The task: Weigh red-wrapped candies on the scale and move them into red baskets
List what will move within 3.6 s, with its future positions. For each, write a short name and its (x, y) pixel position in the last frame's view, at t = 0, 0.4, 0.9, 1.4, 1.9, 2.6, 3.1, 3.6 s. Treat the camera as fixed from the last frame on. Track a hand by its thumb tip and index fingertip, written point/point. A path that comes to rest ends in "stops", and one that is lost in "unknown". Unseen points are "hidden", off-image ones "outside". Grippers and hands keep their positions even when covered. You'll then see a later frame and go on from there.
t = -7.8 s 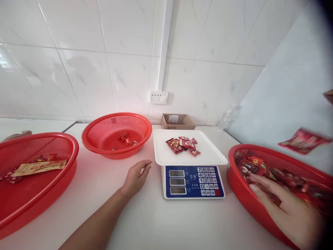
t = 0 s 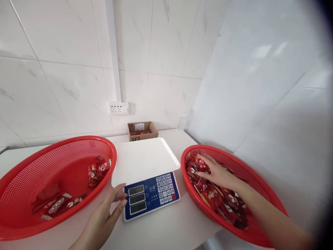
handful of red and gold candies: hidden (203, 160) (164, 147) (132, 161) (134, 164) (143, 162) (151, 160) (149, 158)
left hand: (124, 200)/(124, 186) (114, 190)/(114, 181) (134, 178)/(138, 172) (134, 180)/(136, 164) (123, 165)/(122, 153) (138, 170)/(135, 153) (156, 168)/(151, 147) (159, 164)/(156, 155)
right hand: (199, 171)/(197, 156) (203, 161)/(198, 156) (168, 140)/(167, 136) (149, 148)/(149, 144) (127, 163)/(128, 149) (173, 166)/(171, 154) (208, 207)/(205, 188) (204, 207)/(203, 195)

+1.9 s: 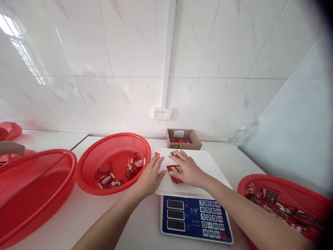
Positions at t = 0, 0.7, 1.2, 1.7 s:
handful of red and gold candies: (175, 173) (186, 175) (196, 175) (192, 171)
left hand: (165, 171)/(165, 158) (182, 183)/(177, 162) (203, 188)/(196, 159) (207, 183)/(201, 171)
right hand: (170, 171)/(170, 156) (230, 194)/(224, 176) outside/(287, 249) outside

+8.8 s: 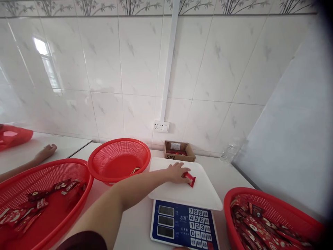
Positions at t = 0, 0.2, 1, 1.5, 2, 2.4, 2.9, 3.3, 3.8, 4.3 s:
small red-wrapped candy: (189, 179) (188, 176) (135, 172) (137, 165) stops
flat red candy packet: hidden hidden hidden hidden hidden hidden (277, 224) (208, 180) (190, 179) (190, 179)
left hand: (193, 183)/(190, 171) (192, 181)/(188, 174) (146, 163)/(143, 165) (174, 206)/(177, 203) (160, 206)/(162, 204) stops

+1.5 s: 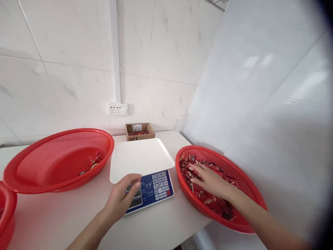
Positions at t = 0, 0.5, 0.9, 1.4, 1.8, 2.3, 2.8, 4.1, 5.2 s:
flat red candy packet: hidden hidden hidden (201, 161) (163, 149) (149, 152) stops
handful of red patterned candies: hidden hidden hidden hidden hidden hidden (190, 167) (193, 167) (159, 153)
left hand: (137, 181)/(141, 177) (124, 188)/(127, 185) (125, 188)/(128, 185) (124, 190)/(127, 186) (124, 190)/(128, 186) (123, 188)/(127, 185) (124, 188)/(127, 185) (123, 187)/(126, 185) (121, 187)/(125, 186)
right hand: (191, 179)/(188, 166) (202, 168)/(198, 166) (194, 177)/(190, 165) (202, 156)/(198, 153) (170, 144)/(167, 139) (189, 177)/(185, 168) (191, 171)/(187, 167) (191, 169)/(189, 168) (157, 155)/(157, 152)

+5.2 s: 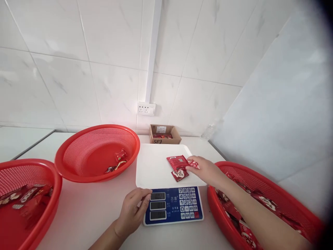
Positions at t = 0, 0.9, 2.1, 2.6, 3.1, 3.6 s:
handful of red patterned candies: (191, 165) (171, 167) (172, 167) (172, 167) (165, 166) (168, 166)
dark red candy packet: hidden hidden (220, 171) (166, 173) (163, 176) (167, 177)
right hand: (186, 166)/(186, 162) (173, 165)/(168, 159) (219, 171)/(226, 176) (170, 177)/(166, 166) (169, 171)/(169, 160) (168, 172)/(165, 164)

